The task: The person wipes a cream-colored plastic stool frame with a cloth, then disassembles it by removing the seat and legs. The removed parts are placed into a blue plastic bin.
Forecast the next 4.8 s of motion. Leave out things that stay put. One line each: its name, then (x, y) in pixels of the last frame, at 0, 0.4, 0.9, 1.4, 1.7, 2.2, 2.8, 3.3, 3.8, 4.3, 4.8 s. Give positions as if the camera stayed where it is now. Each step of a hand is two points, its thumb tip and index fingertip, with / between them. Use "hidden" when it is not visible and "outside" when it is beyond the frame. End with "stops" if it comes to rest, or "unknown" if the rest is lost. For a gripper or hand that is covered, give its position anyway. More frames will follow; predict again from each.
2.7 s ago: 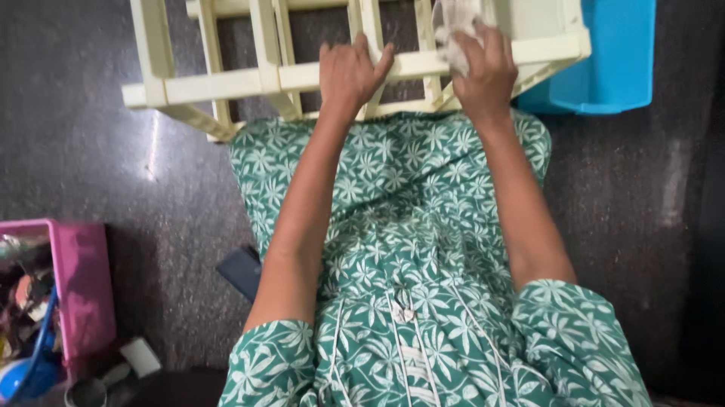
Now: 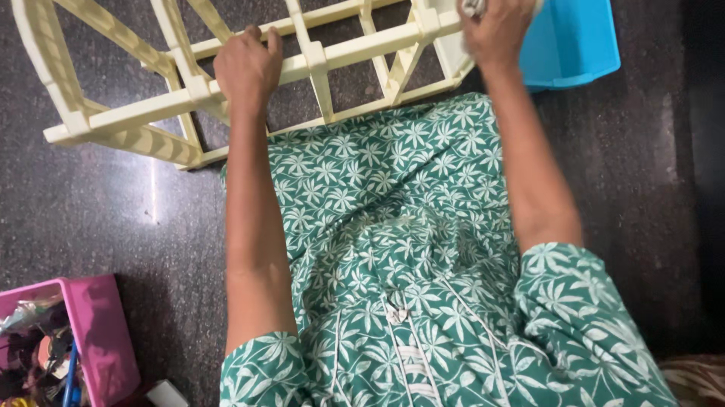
cream plastic rack frame: (289, 57) (284, 55) (278, 60) (271, 60) (276, 55) (277, 8) (256, 41) (273, 49) (285, 45) (281, 51) (265, 35)
off-white cleaning cloth: hidden (434, 14) (389, 24) (344, 34) (316, 40) (290, 21) (325, 45) (372, 37) outside (394, 41) outside
cream plastic seat panel: (455, 45) (486, 20) (497, 16) (487, 6) (466, 6) outside outside (479, 14) (495, 24) (477, 18) (469, 7)
cream plastic leg: hidden outside (497, 0) (487, 7) (470, 12) (471, 17) (439, 30) (458, 76) (465, 116) (457, 113) (452, 98)
left hand: (272, 33)/(257, 37) (271, 30)/(257, 37) (274, 26)/(262, 41) (272, 28)/(260, 41) (272, 26)/(262, 39) (272, 26)/(260, 36) (289, 21)/(249, 5) (299, 75)/(266, 48) (305, 114)/(277, 96) (288, 58)/(245, 30) (288, 51)/(280, 37)

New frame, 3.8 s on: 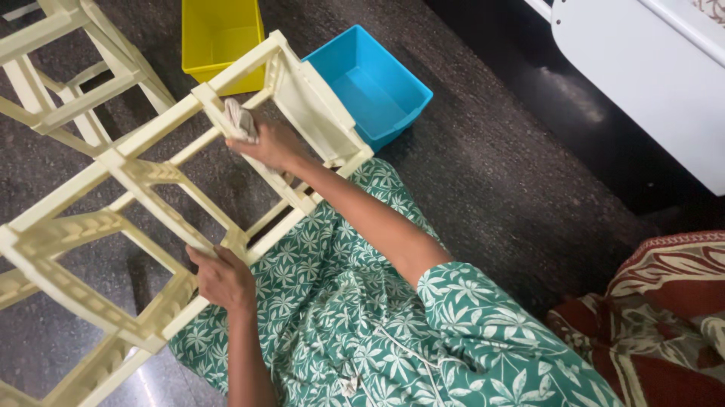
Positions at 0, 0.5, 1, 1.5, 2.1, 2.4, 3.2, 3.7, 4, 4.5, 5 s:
cream plastic rack frame: (170, 209) (169, 215) (154, 210) (161, 217) (130, 246) (116, 266) (51, 311) (80, 257) (109, 234) (128, 233) (104, 221)
off-white cleaning cloth: (240, 122) (253, 156) (153, 73) (246, 135) (281, 106) (344, 115) (310, 161) (309, 167) (328, 135) (320, 147) (287, 204)
cream plastic seat panel: (317, 104) (302, 107) (295, 102) (300, 100) (302, 135) (274, 122) (196, 147) (257, 118) (273, 121) (272, 128) (264, 123)
cream plastic leg: (343, 172) (336, 173) (329, 164) (322, 173) (314, 184) (285, 176) (230, 202) (281, 206) (297, 215) (298, 216) (289, 240)
left hand: (218, 247)/(186, 248) (179, 216)/(134, 217) (179, 209)/(167, 204) (235, 217)/(218, 205) (198, 216)/(179, 210) (155, 226)/(129, 223) (64, 299)/(50, 297) (95, 271)/(90, 266) (142, 254)/(137, 249) (150, 244)/(157, 244) (100, 263)/(101, 256)
right hand: (230, 146)/(241, 118) (245, 176)/(254, 152) (156, 104)/(158, 69) (216, 170)/(209, 159) (316, 109)/(315, 89) (361, 106)/(364, 91) (321, 149)/(319, 139) (326, 147)/(323, 143) (326, 140)/(322, 138) (302, 159)/(306, 138) (268, 208)/(273, 180)

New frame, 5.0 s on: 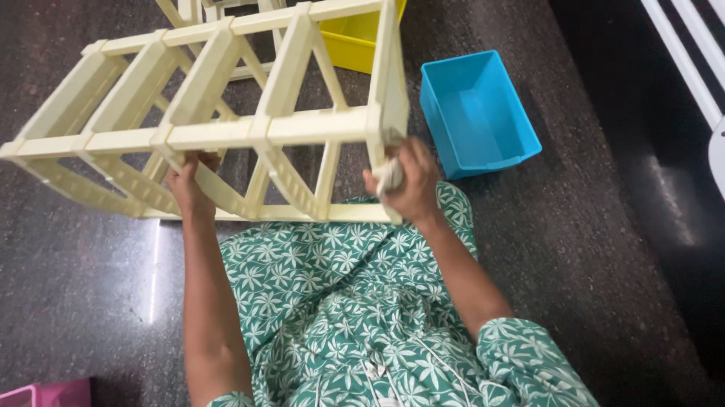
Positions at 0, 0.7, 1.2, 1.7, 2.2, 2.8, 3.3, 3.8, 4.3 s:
cream plastic rack frame: (227, 119) (240, 138) (235, 140) (234, 137) (227, 138) (227, 139) (219, 143) (216, 143) (219, 153)
off-white cleaning cloth: (390, 177) (365, 252) (370, 246) (454, 177) (411, 149) (406, 169) stops
cream plastic seat panel: (391, 102) (393, 148) (380, 150) (378, 154) (376, 155) (374, 152) (375, 141) (378, 139) (378, 149)
left hand: (194, 153)/(195, 148) (267, 231)/(249, 225) (342, 244)/(350, 234) (338, 258)/(347, 232) (359, 259)/(354, 248) (324, 235)/(326, 203) (311, 203)/(327, 194) (312, 204)/(325, 203) (308, 210)/(323, 201)
right hand: (366, 174)/(383, 153) (339, 256)/(361, 230) (347, 258)/(360, 232) (468, 168)/(476, 159) (403, 151)/(415, 142) (363, 188)/(370, 161) (315, 233)/(319, 200) (322, 240)/(319, 204) (329, 241)/(317, 206)

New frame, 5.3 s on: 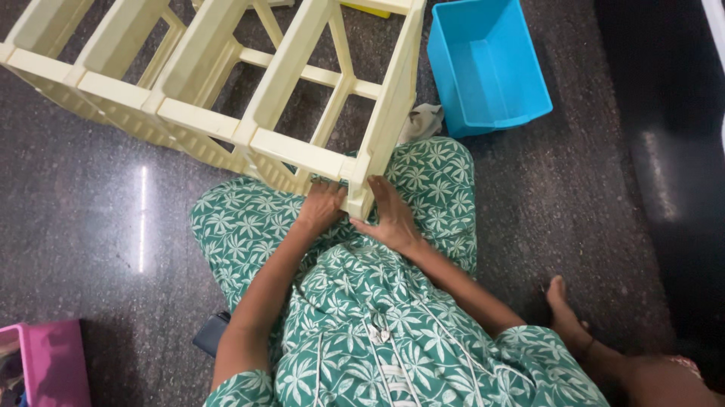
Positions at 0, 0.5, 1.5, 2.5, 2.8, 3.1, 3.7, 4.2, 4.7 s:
cream plastic rack frame: (221, 79) (198, 77) (163, 90) (138, 69) (136, 49) (140, 49) (108, 39) (117, 45) (109, 56)
cream plastic seat panel: (391, 102) (399, 109) (384, 110) (358, 116) (351, 92) (351, 91) (269, 90) (339, 104) (408, 38)
cream plastic leg: hidden (337, 195) (314, 198) (277, 194) (265, 151) (266, 117) (108, 102) (143, 124) (109, 131)
left hand: (340, 212)/(341, 191) (344, 207)/(345, 191) (321, 202)/(319, 193) (292, 200)/(283, 184) (271, 158)/(253, 129) (265, 133)/(240, 106) (276, 188)/(283, 181) (280, 192)/(284, 194) (260, 197)/(266, 204)
right hand: (352, 223)/(373, 174) (360, 200)/(375, 181) (369, 197)/(375, 189) (356, 131)/(339, 137) (356, 136)/(333, 148) (359, 141)/(338, 142) (325, 163)/(305, 164) (349, 159)/(326, 160) (431, 114)/(422, 110)

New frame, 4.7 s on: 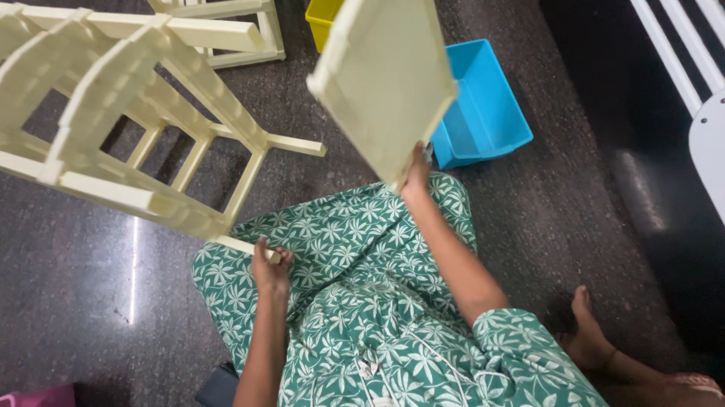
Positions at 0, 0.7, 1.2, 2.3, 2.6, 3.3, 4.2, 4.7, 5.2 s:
cream plastic rack frame: (113, 124) (113, 126) (116, 123) (137, 113) (152, 111) (147, 95) (149, 93) (158, 87) (155, 117)
off-white cleaning cloth: (428, 151) (428, 151) (428, 151) (428, 151) (418, 139) (440, 111) (411, 152) (445, 119) (496, 229)
cream plastic seat panel: (387, 81) (364, 130) (341, 139) (346, 138) (346, 138) (346, 138) (349, 148) (400, 72) (542, 151)
cream plastic leg: (113, 192) (70, 215) (77, 211) (165, 179) (224, 173) (241, 189) (244, 204) (254, 156) (267, 126)
blue plastic bin: (478, 104) (478, 104) (478, 104) (479, 74) (464, 54) stops
left hand: (261, 240)/(267, 246) (243, 260)/(250, 261) (228, 265)/(244, 266) (230, 265)/(243, 269) (235, 265)/(244, 269) (242, 272)/(247, 275) (249, 267)/(254, 273) (250, 243)/(244, 244) (220, 237)/(214, 231)
right hand: (419, 145)/(410, 142) (393, 143)/(403, 140) (386, 159)/(400, 143) (463, 125)/(463, 124) (420, 145)/(417, 127) (436, 122)/(437, 115) (398, 150)/(407, 140) (459, 114)/(473, 104) (530, 223)/(537, 233)

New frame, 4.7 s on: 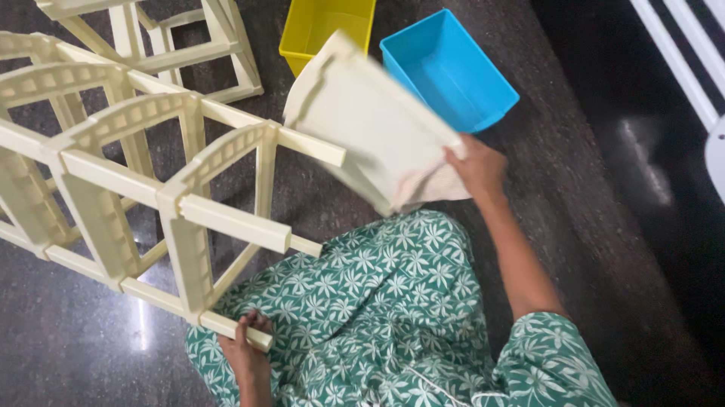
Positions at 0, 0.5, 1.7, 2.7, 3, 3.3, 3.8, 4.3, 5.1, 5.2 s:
cream plastic rack frame: (119, 175) (121, 209) (143, 214) (119, 205) (125, 199) (120, 202) (118, 206) (112, 225) (116, 270) (119, 272)
off-white cleaning cloth: (428, 187) (504, 264) (493, 310) hidden hidden (484, 301) (484, 301) (484, 301) hidden hidden
cream plastic seat panel: (374, 124) (542, 184) (455, 189) stops
cream plastic leg: (236, 223) (243, 190) (295, 255) (310, 236) (310, 241) (310, 239) (310, 234) (309, 237) (308, 230) (321, 216)
blue plastic bin: (451, 70) (451, 70) (451, 70) (451, 70) (428, 77) (394, 96) (393, 120) stops
left hand: (244, 319)/(238, 318) (211, 318)/(205, 310) (228, 261)/(220, 240) (239, 255)/(234, 247) (235, 242)/(232, 247) (234, 243)/(231, 246) (241, 252)/(235, 246) (240, 257)/(233, 254) (241, 255)/(233, 248) (242, 254)/(234, 247)
right hand: (446, 151)/(460, 137) (540, 254)/(549, 261) (478, 269)/(485, 263) (410, 129)/(427, 101) (427, 123)/(421, 110) (435, 140)/(420, 132) (439, 177)/(446, 169) (412, 228)/(412, 228) (281, 254)/(281, 224) (305, 235)/(307, 208)

